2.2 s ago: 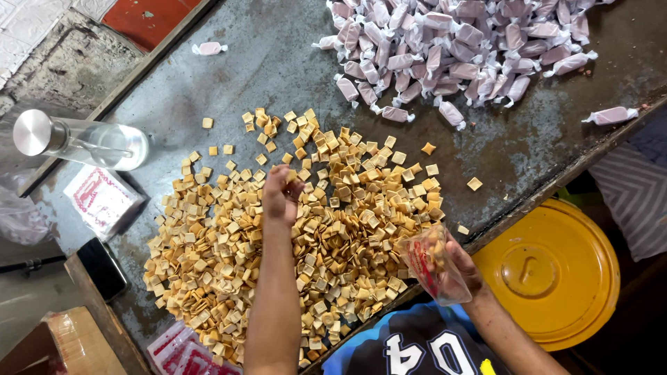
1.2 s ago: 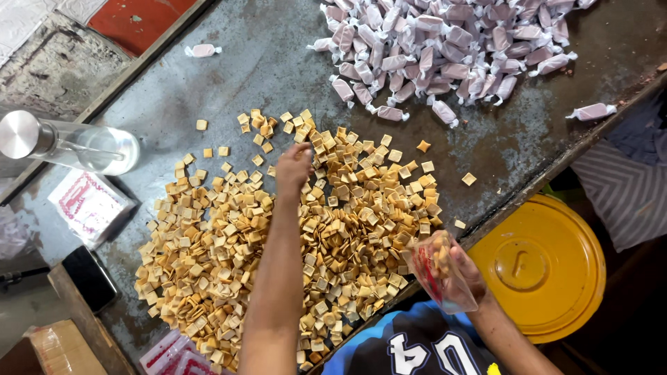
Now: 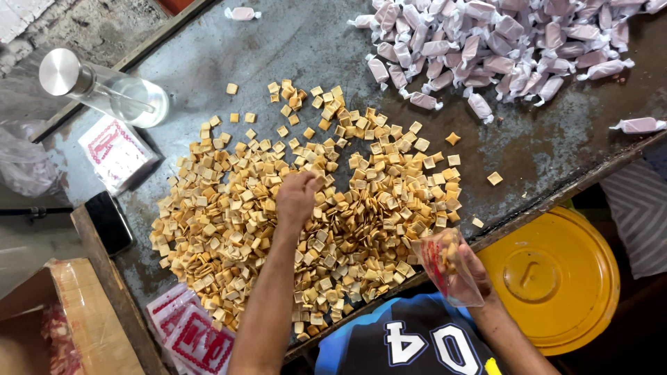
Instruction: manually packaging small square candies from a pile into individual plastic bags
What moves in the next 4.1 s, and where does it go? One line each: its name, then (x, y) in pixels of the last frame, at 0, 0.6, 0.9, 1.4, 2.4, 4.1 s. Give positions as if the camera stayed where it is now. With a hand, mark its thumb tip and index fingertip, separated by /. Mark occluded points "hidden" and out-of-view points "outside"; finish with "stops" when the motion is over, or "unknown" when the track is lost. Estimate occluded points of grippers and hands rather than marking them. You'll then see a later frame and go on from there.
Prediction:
clear plastic bag with red print holding square candies: (448, 267) (453, 260) (455, 261) (462, 280) (475, 266) (456, 282)
left hand: (318, 185)/(319, 179) (299, 193)/(297, 182) (358, 210)/(364, 199) (364, 247)/(377, 235) (345, 231)/(344, 231) (383, 244)/(384, 239)
right hand: (463, 249)/(448, 249) (463, 239)/(451, 237) (464, 240)/(451, 230) (468, 256)/(451, 250) (487, 247)/(473, 244) (473, 258)/(452, 254)

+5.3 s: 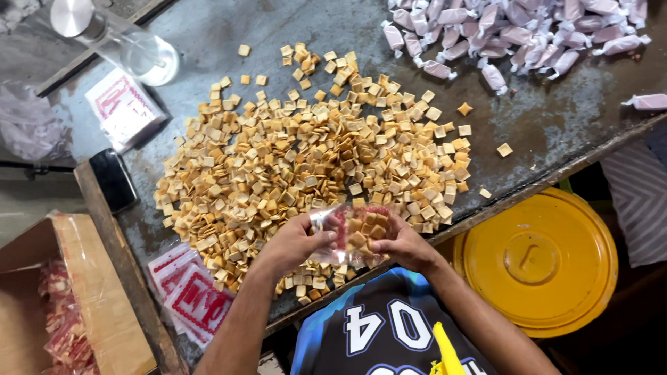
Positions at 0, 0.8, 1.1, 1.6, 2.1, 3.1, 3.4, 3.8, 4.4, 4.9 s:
clear plastic bag with red print holding square candies: (354, 231) (316, 247) (386, 240) (389, 222) (406, 213) (395, 240) (400, 236) (407, 228) (419, 222) (403, 234)
left hand: (331, 237)/(334, 226) (286, 261)/(301, 239) (289, 299)/(294, 287) (315, 239)/(319, 233) (302, 243)/(302, 232) (339, 236)/(327, 231) (336, 238)/(329, 235) (314, 233)/(319, 231) (351, 212)/(348, 192) (288, 234)/(291, 222)
right hand: (366, 246)/(361, 208) (353, 221)/(318, 215) (401, 222)/(369, 221) (414, 212)/(394, 220) (430, 210)/(404, 209) (418, 235)/(391, 233) (425, 231)/(398, 227) (431, 216)/(407, 217) (441, 221)/(418, 216) (427, 232)/(404, 229)

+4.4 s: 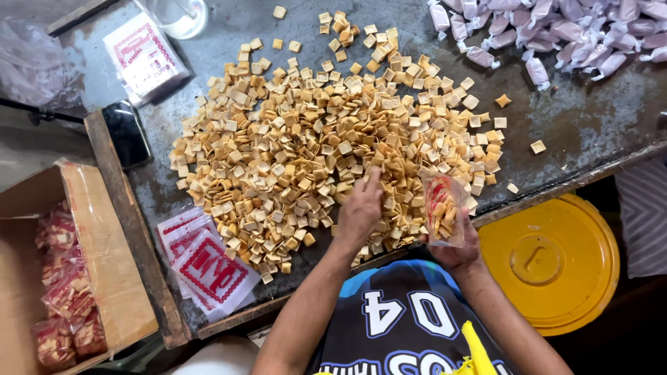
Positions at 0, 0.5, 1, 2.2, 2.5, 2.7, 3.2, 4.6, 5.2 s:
clear plastic bag with red print holding square candies: (444, 210) (426, 220) (426, 223) (433, 213) (426, 216) (423, 221) (441, 211) (423, 226) (415, 213)
left hand: (377, 192)/(375, 173) (309, 208)/(312, 197) (325, 191)/(322, 190) (295, 194)/(289, 176) (294, 209)/(292, 192) (326, 218)/(328, 202) (286, 184)/(291, 172) (300, 205)/(310, 204) (318, 262)/(317, 250)
right hand: (467, 211)/(445, 204) (450, 222)/(429, 215) (450, 222)/(428, 213) (456, 211)/(430, 205) (447, 219)/(423, 212) (446, 223)/(422, 216) (461, 212)/(439, 207) (445, 222)/(420, 216) (440, 202)/(413, 199)

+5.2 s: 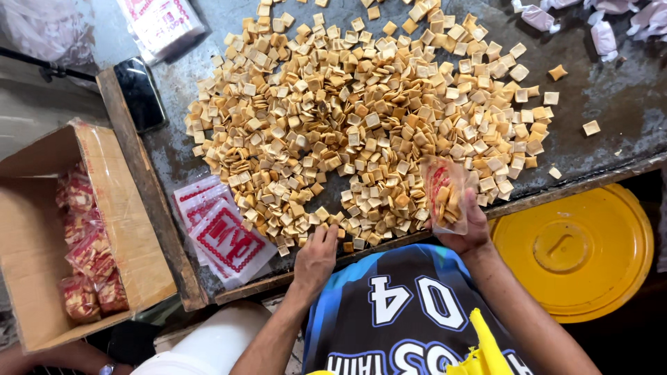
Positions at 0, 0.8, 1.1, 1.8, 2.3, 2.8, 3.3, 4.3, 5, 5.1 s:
clear plastic bag with red print holding square candies: (445, 196) (407, 198) (389, 207) (412, 201) (436, 177) (419, 188) (418, 198) (441, 195) (451, 212) (448, 214)
left hand: (336, 239)/(335, 226) (381, 201)/(388, 184) (371, 222)/(379, 215) (398, 199)/(416, 177) (343, 241)/(342, 233) (327, 235)/(326, 225) (333, 235)/(329, 228) (316, 212)/(314, 205) (319, 198)/(321, 198) (300, 180)/(302, 178)
right hand: (474, 185)/(445, 181) (444, 177)/(422, 206) (403, 212)/(397, 192) (435, 170)/(394, 177) (466, 145)/(436, 167) (449, 173)/(416, 176) (450, 187)/(415, 181) (473, 179)/(436, 172) (482, 206)/(449, 199) (479, 210)/(447, 203)

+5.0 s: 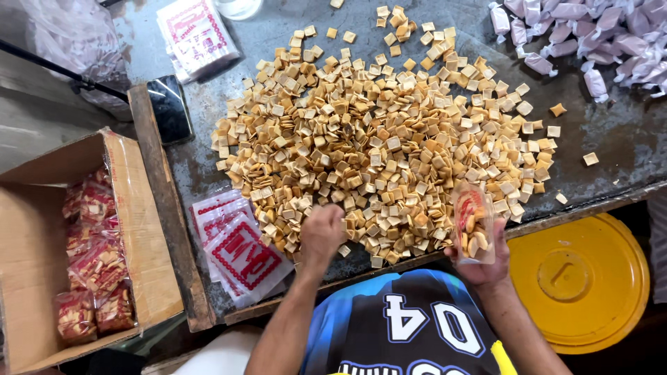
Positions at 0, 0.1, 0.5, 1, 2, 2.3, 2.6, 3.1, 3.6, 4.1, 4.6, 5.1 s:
clear plastic bag with red print holding square candies: (473, 224) (470, 225) (465, 225) (473, 212) (461, 224) (465, 224) (482, 221) (498, 211) (478, 213) (465, 229) (471, 226) (491, 214)
left hand: (341, 210)/(341, 210) (323, 192)/(324, 191) (323, 192)/(322, 189) (345, 223)/(347, 218) (358, 232)/(357, 224) (366, 236)/(365, 233) (338, 200)/(341, 198) (326, 154)/(324, 147) (342, 164)/(336, 152) (337, 170)/(335, 165) (336, 162)/(334, 161) (371, 160)/(365, 154)
right hand: (502, 219)/(471, 211) (499, 222)/(469, 214) (499, 218)/(467, 208) (506, 202)/(473, 196) (495, 213)/(463, 207) (498, 215)/(469, 208) (511, 212)/(484, 203) (532, 202)/(501, 191) (514, 200)/(480, 192) (502, 217)/(465, 210) (510, 207)/(470, 200) (526, 206)/(492, 192)

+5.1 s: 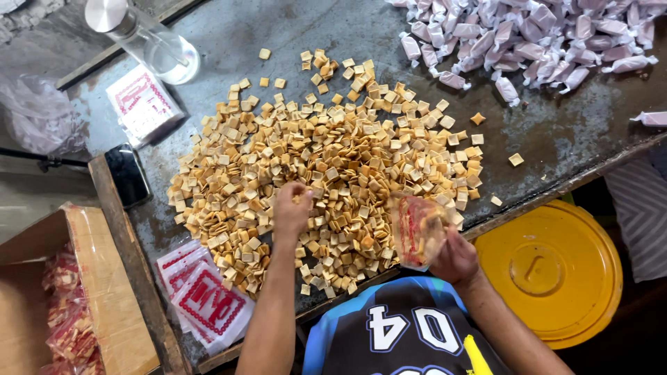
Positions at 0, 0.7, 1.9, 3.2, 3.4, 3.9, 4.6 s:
clear plastic bag with red print holding square candies: (419, 231) (375, 228) (332, 257) (403, 249) (411, 246) (424, 252) (392, 269)
left hand: (311, 195)/(305, 190) (358, 241)/(368, 229) (290, 259)/(304, 234) (295, 211)/(288, 205) (282, 214)/(279, 207) (261, 178)/(259, 170) (273, 187)/(269, 179)
right hand: (448, 219)/(417, 210) (385, 235)/(376, 211) (361, 243)/(345, 229) (423, 242)/(396, 228) (432, 237)/(403, 225) (448, 243)/(418, 227) (412, 260)/(386, 242)

